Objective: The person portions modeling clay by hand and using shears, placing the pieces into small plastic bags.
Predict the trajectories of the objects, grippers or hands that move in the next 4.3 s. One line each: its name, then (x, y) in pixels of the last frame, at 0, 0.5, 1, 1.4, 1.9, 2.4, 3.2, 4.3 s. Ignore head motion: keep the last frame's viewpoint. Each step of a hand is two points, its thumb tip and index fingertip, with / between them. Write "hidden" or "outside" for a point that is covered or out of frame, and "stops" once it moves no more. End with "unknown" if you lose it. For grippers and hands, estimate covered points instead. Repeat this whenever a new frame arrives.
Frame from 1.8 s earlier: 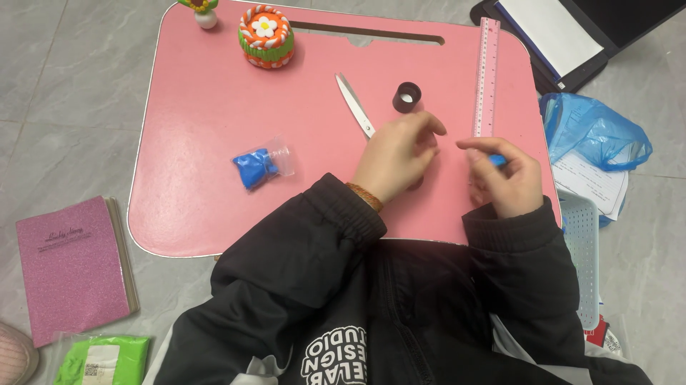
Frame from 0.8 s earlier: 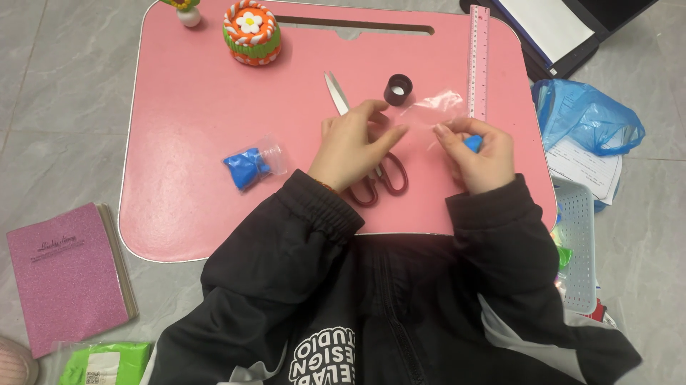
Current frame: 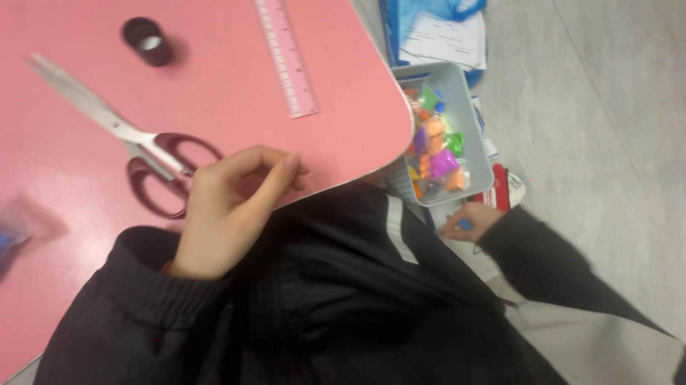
light blue clay lump: (465, 226) (439, 150) (489, 124) (500, 137) (481, 204) (467, 158) (438, 81) (285, 200)
small clear plastic bag: hidden hidden hidden hidden hidden hidden (357, 92) (217, 234)
bag of yellow clay: hidden (398, 159) (447, 128) (444, 153) (433, 212) (445, 164) hidden (377, 243)
left hand: (291, 167)/(304, 176) (298, 180)/(304, 188) (297, 179)/(302, 185) (372, 184)/(374, 159) (431, 199)/(430, 195) (383, 208)/(391, 203) (333, 177)/(316, 127) (214, 233)/(196, 215)
right hand: (452, 236)/(445, 234) (423, 157)/(421, 151) (466, 129)/(465, 129) (471, 149)/(469, 149) (452, 213)/(460, 215) (451, 168)/(456, 166) (389, 94)/(387, 101) (225, 205)/(248, 216)

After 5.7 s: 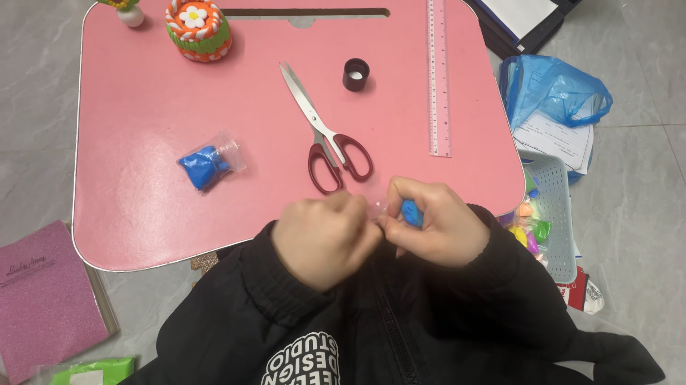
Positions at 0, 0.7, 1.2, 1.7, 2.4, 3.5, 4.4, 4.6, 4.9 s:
light blue clay lump: (412, 213) (408, 188) (393, 163) (373, 181) (341, 187) (341, 206) (343, 190) stops
small clear plastic bag: (377, 210) (370, 205) (342, 183) (340, 188) (338, 189) (338, 213) (343, 190) stops
left hand: (363, 214)/(350, 227) (370, 235)/(377, 176) (367, 208)/(354, 152) (370, 207)/(356, 152) (362, 199)/(354, 147) (344, 170)/(341, 174) (340, 176)/(330, 174) (340, 175)/(329, 178) (344, 178)/(334, 175)
right hand: (383, 221)/(391, 225) (381, 211)/(388, 209) (402, 175)/(384, 140) (382, 198)/(376, 169) (358, 196)/(361, 186) (367, 182)/(364, 183) (351, 180)/(357, 170) (351, 179)/(358, 173) (358, 176)/(362, 168)

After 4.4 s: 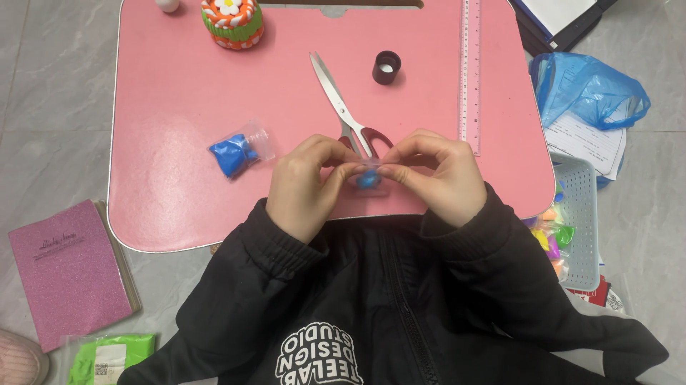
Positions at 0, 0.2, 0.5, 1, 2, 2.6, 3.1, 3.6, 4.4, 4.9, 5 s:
red-handled scissors: (348, 119) (348, 119) (348, 119) (348, 119) (348, 119) (401, 113) (514, 120) (506, 123) stops
bag of dark blue clay: (237, 153) (237, 153) (237, 153) (237, 153) (241, 147) (275, 130) (321, 144) (354, 173) (327, 170) (318, 183) (315, 190)
left hand: (366, 165)/(356, 163) (365, 165)/(354, 167) (369, 168)/(359, 164) (367, 169)/(357, 167) (258, 165)/(233, 130) (272, 138)/(282, 113) (319, 161)/(329, 131) (370, 201)/(359, 145) (322, 172)/(329, 143) (320, 171)/(311, 162) (321, 172)/(310, 163)
right hand: (377, 170)/(383, 161) (377, 169)/(384, 164) (384, 166)/(389, 158) (377, 166)/(382, 159) (633, 154)/(653, 138) (400, 162)/(407, 116) (502, 142)/(522, 119) (400, 184)/(387, 168) (343, 174)/(343, 154) (337, 187)/(339, 166) (334, 194)/(336, 175)

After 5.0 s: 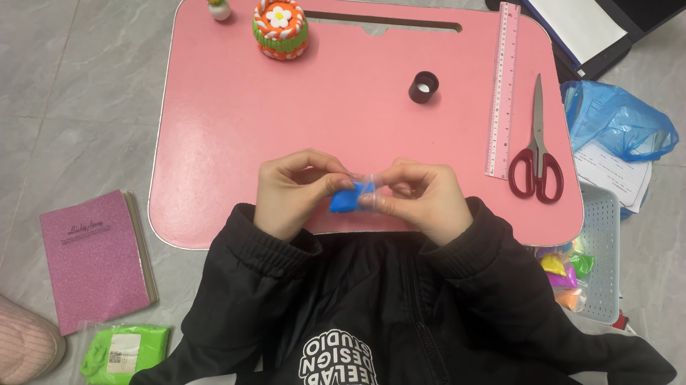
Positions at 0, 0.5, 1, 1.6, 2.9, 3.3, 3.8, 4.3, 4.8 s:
bag of dark blue clay: (352, 197) (355, 187) (356, 185) (366, 174) (359, 173) (358, 168) (363, 163) (369, 169) (372, 184)
left hand: (354, 180)/(344, 171) (344, 163)/(343, 164) (332, 162)/(332, 167) (339, 166)/(344, 170) (334, 169)/(340, 170) (329, 167)/(335, 167) (329, 164)/(335, 164) (338, 169)/(342, 171) (351, 174)/(350, 163)
right hand: (365, 202)/(368, 184) (368, 194)/(376, 187) (370, 192)/(375, 183) (371, 187)/(374, 180) (372, 190)/(374, 185) (375, 182)/(378, 178) (380, 177)/(381, 167) (356, 196)/(373, 139) (348, 201)/(355, 164)

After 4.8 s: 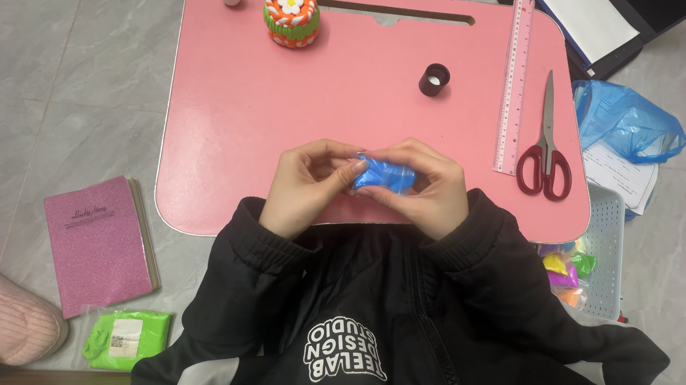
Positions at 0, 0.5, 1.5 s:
bag of dark blue clay: (384, 175) (379, 161) (359, 148)
left hand: (362, 165)/(361, 154) (356, 148)/(355, 142) (368, 149)/(357, 127)
right hand: (358, 192)/(367, 155) (378, 169)/(419, 140) (390, 164)/(384, 176)

